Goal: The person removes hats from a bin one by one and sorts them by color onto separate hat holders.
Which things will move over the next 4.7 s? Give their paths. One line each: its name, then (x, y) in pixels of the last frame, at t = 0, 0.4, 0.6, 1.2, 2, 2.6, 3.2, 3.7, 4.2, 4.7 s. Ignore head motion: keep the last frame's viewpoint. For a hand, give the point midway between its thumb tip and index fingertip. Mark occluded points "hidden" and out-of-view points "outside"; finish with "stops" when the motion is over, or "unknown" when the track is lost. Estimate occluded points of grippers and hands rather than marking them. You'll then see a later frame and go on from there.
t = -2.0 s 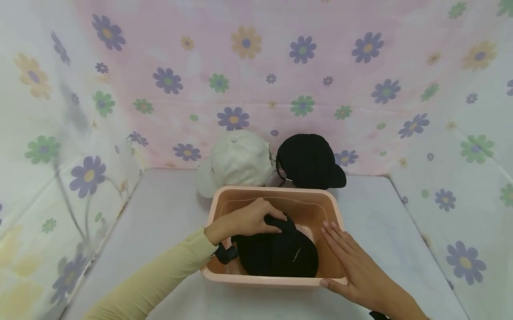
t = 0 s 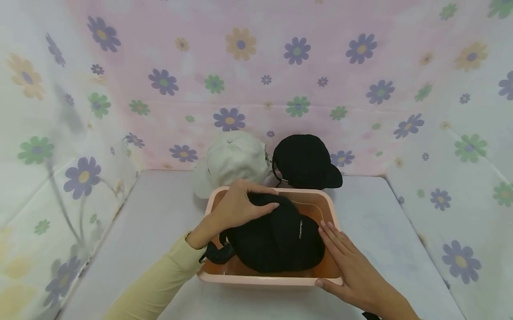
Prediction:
black baseball cap: (273, 236) (270, 215) (273, 203) (300, 156) (313, 155) (310, 160) stops
left hand: (273, 200) (271, 175) (276, 161) (301, 113) (311, 126) (314, 143) (297, 140) (277, 147) (274, 156) (276, 161)
right hand: (310, 253) (312, 253) (311, 252) (310, 253) (310, 253) (309, 253) (310, 252) (352, 181) (342, 161) (333, 167)

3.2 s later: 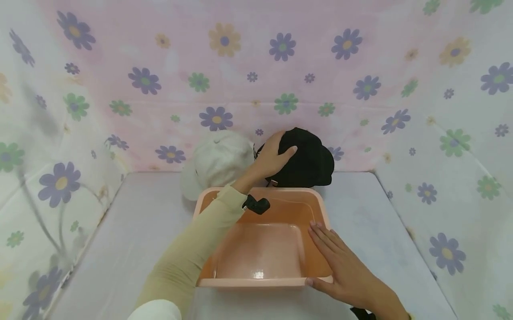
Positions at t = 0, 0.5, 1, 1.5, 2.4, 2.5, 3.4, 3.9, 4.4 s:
left hand: (285, 138) (265, 146) (263, 155) (265, 160) (262, 141) (262, 140) (264, 144) (268, 154) (271, 159)
right hand: (300, 251) (340, 178) (331, 158) (323, 164) (325, 159) (326, 158) (324, 157) (323, 164) (319, 168)

